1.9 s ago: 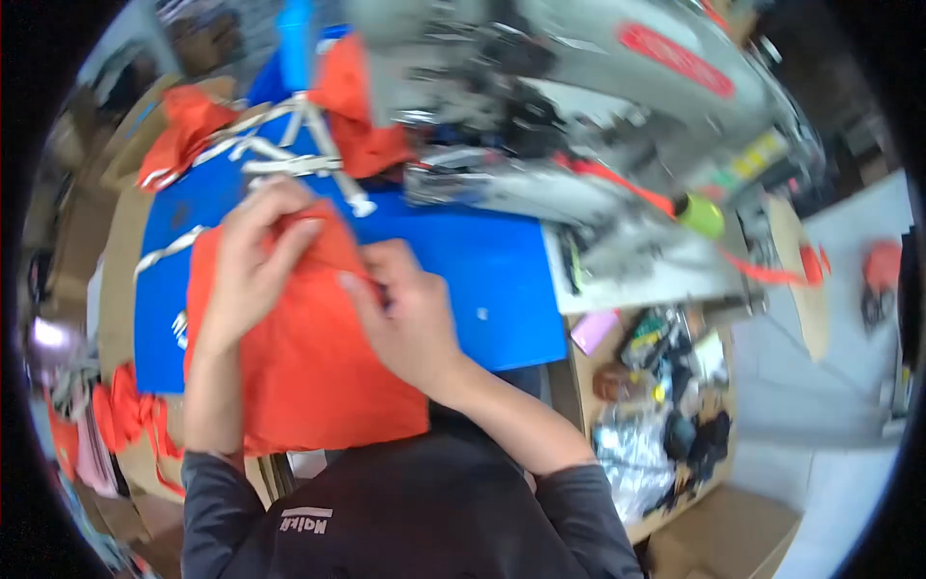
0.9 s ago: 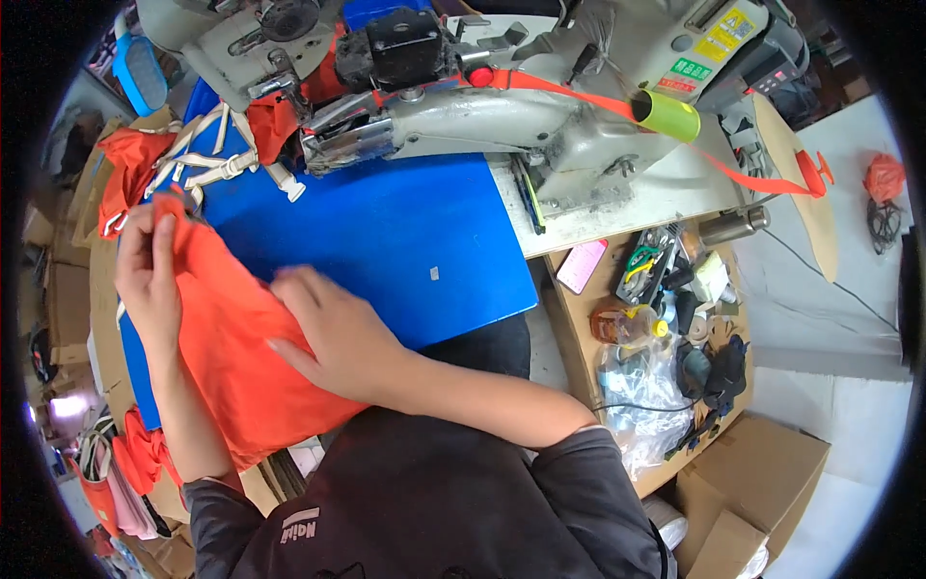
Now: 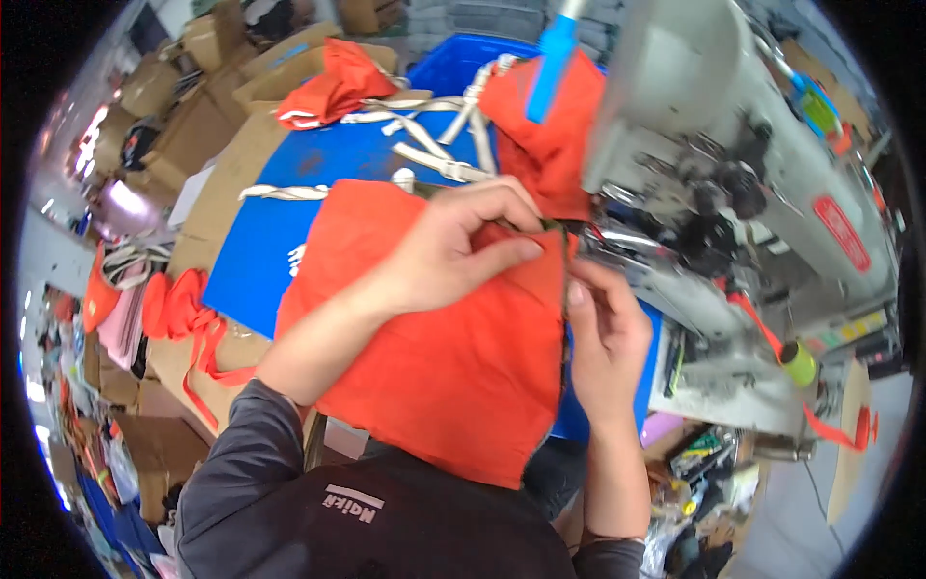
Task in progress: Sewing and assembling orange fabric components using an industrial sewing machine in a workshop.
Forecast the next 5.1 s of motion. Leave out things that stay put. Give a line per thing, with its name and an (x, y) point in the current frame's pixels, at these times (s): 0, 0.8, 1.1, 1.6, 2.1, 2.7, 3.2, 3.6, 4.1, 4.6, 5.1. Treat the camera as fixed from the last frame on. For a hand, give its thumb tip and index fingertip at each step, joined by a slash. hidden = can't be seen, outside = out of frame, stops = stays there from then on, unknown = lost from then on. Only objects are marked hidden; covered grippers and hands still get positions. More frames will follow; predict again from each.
orange fabric bag with olive inner layer: (431, 336) (398, 333) (397, 332) (401, 330) (409, 324) (427, 316) (434, 314) (421, 307) (424, 312) (434, 313) (433, 314)
left hand: (531, 250)/(529, 238) (552, 276)/(550, 258) (552, 281)/(549, 270) (556, 284)/(552, 273) (573, 270)/(565, 255) (600, 248)/(592, 255) (600, 237)/(591, 244) (588, 276)/(582, 267) (594, 262)/(588, 261) (606, 242)/(594, 243) (596, 232)/(594, 244)
right hand: (569, 288)/(570, 267) (575, 289)/(576, 278) (575, 292)/(578, 287) (574, 294)/(579, 293) (591, 284)/(595, 283) (613, 257)/(602, 264) (616, 248)/(609, 250) (595, 287)/(599, 287) (603, 277)/(601, 279) (618, 251)/(612, 259) (616, 248)/(608, 256)

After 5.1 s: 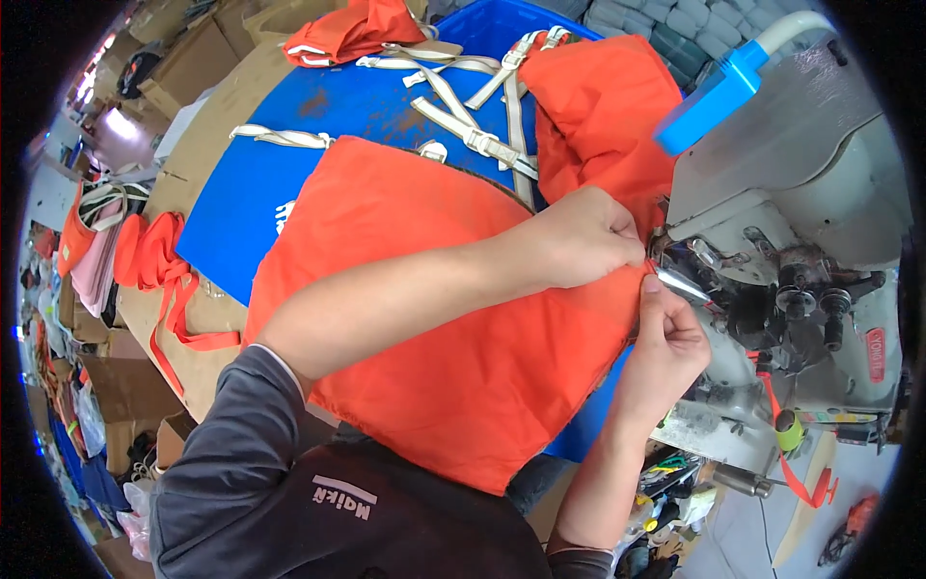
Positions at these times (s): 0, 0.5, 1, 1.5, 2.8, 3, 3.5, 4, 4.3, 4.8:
orange fabric bag with olive inner layer: (437, 310) (440, 307) (442, 309) (446, 316) (457, 319) (454, 321) (465, 328) (456, 322) (456, 320) (470, 317)
left hand: (634, 257)/(627, 267) (634, 246)/(631, 258) (634, 246)/(631, 256) (629, 242)/(623, 244) (575, 334)/(608, 310) (569, 341)/(600, 310) (579, 330)/(595, 300) (577, 337)/(601, 298) (578, 340)/(612, 301) (605, 329)/(622, 296)
right hand: (653, 281)/(641, 285) (679, 319)/(672, 331) (837, 420)/(843, 423) (638, 319)/(630, 304) (586, 338)/(611, 323) (581, 345)/(599, 327) (580, 352)/(600, 315) (583, 331)/(602, 297) (582, 330)/(604, 294) (608, 322)/(617, 279)

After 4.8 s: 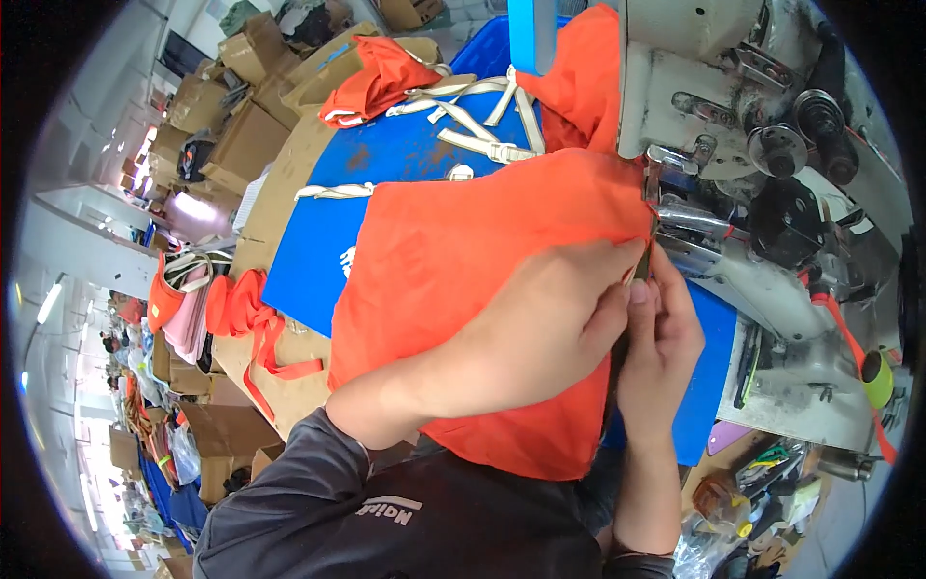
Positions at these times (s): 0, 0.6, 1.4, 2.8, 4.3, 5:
orange fabric bag with olive inner layer: (489, 304) (508, 302) (485, 301) (498, 301) (489, 301) (488, 290)
left hand: (624, 292)/(638, 254) (619, 247)/(638, 230) (658, 275)/(661, 234) (594, 368)/(633, 300) (637, 352)/(654, 279) (634, 301)/(650, 247)
right hand: (636, 287)/(640, 242) (639, 268)/(639, 232) (661, 261)/(666, 239) (640, 316)/(645, 288) (651, 287)/(641, 266) (649, 270)/(645, 246)

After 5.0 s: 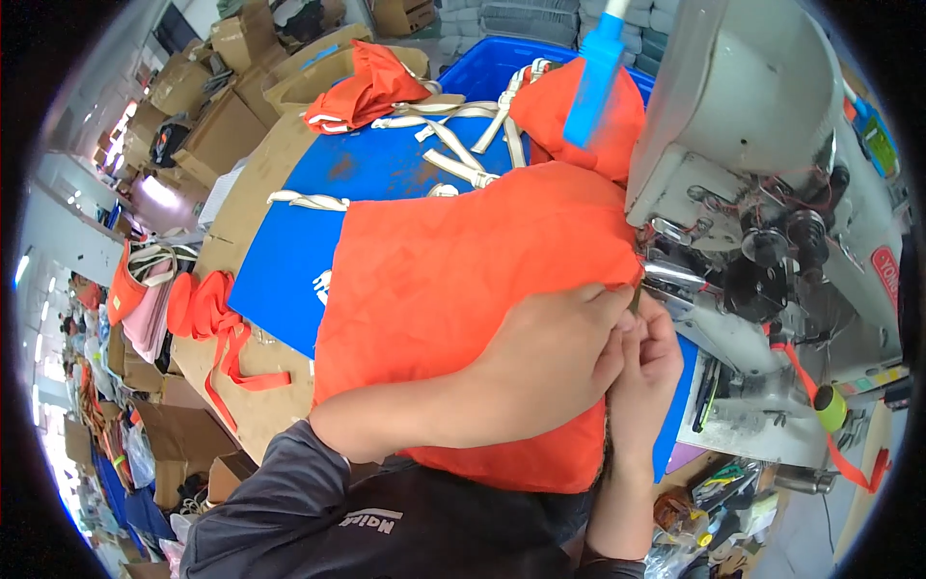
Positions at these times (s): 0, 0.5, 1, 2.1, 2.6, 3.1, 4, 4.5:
orange fabric bag with olive inner layer: (475, 321) (476, 322) (475, 314) (492, 295) (486, 291) (479, 278) (482, 260) (488, 284)
left hand: (612, 339)/(630, 292) (624, 332)/(634, 299) (613, 352)/(610, 310) (574, 367)/(610, 326) (601, 360)/(638, 322) (629, 336)/(632, 318) (597, 398)/(604, 308) (598, 378)/(623, 340)
right hand: (626, 311)/(623, 289) (633, 309)/(626, 287) (634, 313)/(629, 283) (619, 326)/(616, 294) (629, 314)/(620, 285) (637, 314)/(634, 290) (610, 330)/(615, 307) (613, 354)/(616, 323)

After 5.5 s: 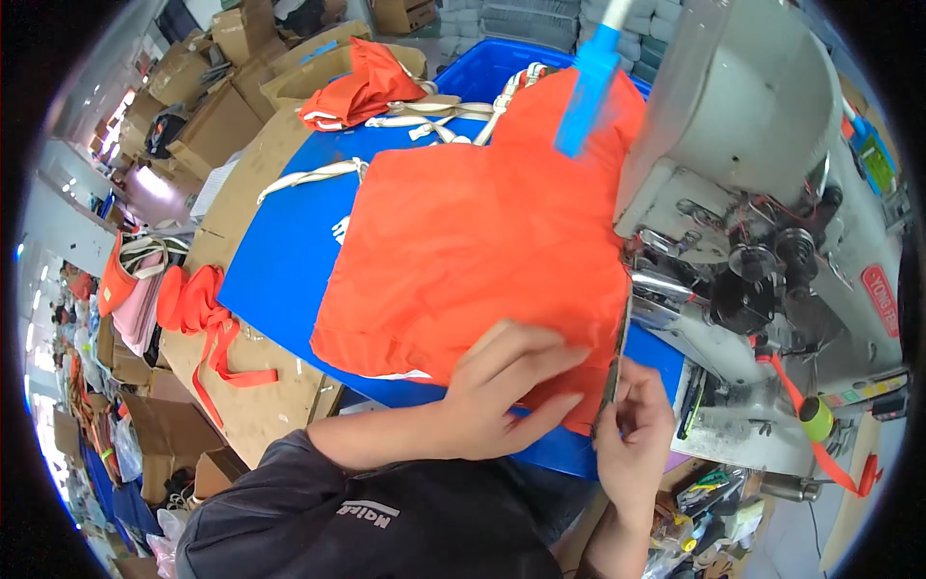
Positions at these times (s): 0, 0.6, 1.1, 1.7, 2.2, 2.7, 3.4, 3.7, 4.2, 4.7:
orange fabric bag with olive inner layer: (477, 271) (475, 280) (473, 267) (477, 252) (474, 259) (468, 274) (478, 251) (469, 251) (478, 255) (476, 263)
left hand: (570, 385)/(582, 340) (575, 415)/(601, 364) (586, 391)/(614, 351) (594, 393)/(624, 331) (462, 331)/(492, 311) (583, 366)/(607, 350) (487, 306)/(512, 290) (496, 322)/(516, 318) (497, 317)/(528, 288) (557, 367)/(589, 332)
right hand: (597, 397)/(613, 360) (584, 401)/(589, 372) (598, 385)/(600, 361) (617, 353)/(618, 335) (601, 359)/(601, 334) (613, 354)/(606, 348) (587, 359)/(610, 338) (555, 368)/(559, 328) (568, 377)/(569, 356) (602, 354)/(609, 345)

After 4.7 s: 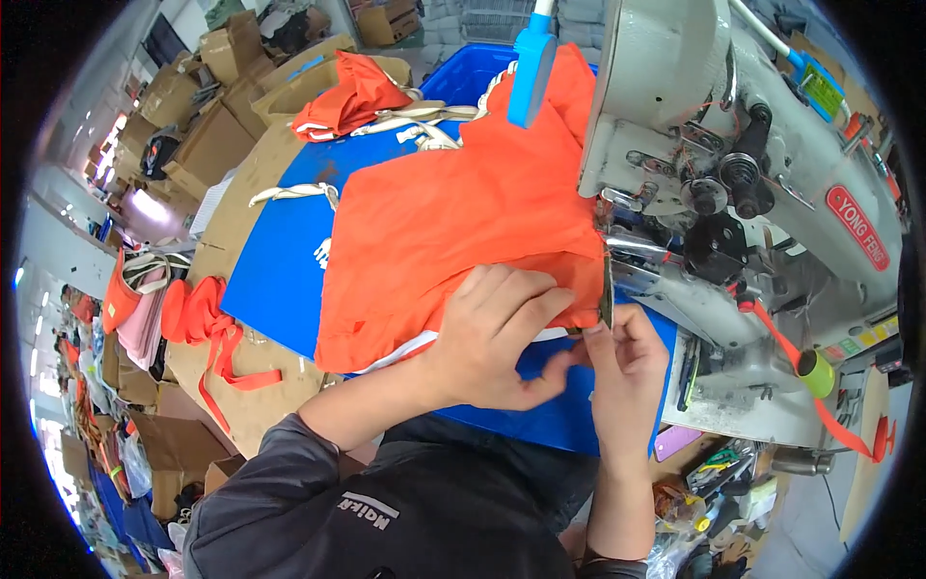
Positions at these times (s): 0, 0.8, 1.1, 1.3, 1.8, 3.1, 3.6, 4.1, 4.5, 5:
orange fabric bag with olive inner layer: (460, 243) (466, 240) (466, 242) (466, 242) (462, 239) (455, 221) (455, 221) (455, 224) (454, 218) (440, 213)
left hand: (544, 338)/(570, 297) (566, 331)/(588, 293) (567, 321)/(583, 283) (560, 344)/(585, 307) (574, 330)/(597, 297) (569, 301)/(587, 267) (572, 300)/(587, 274) (569, 294)/(587, 265) (576, 277)/(591, 251) (587, 262)/(594, 241)
right hand: (587, 322)/(593, 314) (587, 324)/(583, 308) (582, 321)/(577, 312) (580, 327)/(573, 317) (588, 319)/(592, 295) (618, 275)/(603, 295) (615, 271)/(602, 298) (613, 266)/(602, 285) (616, 254)/(603, 266) (796, 327)/(811, 308)

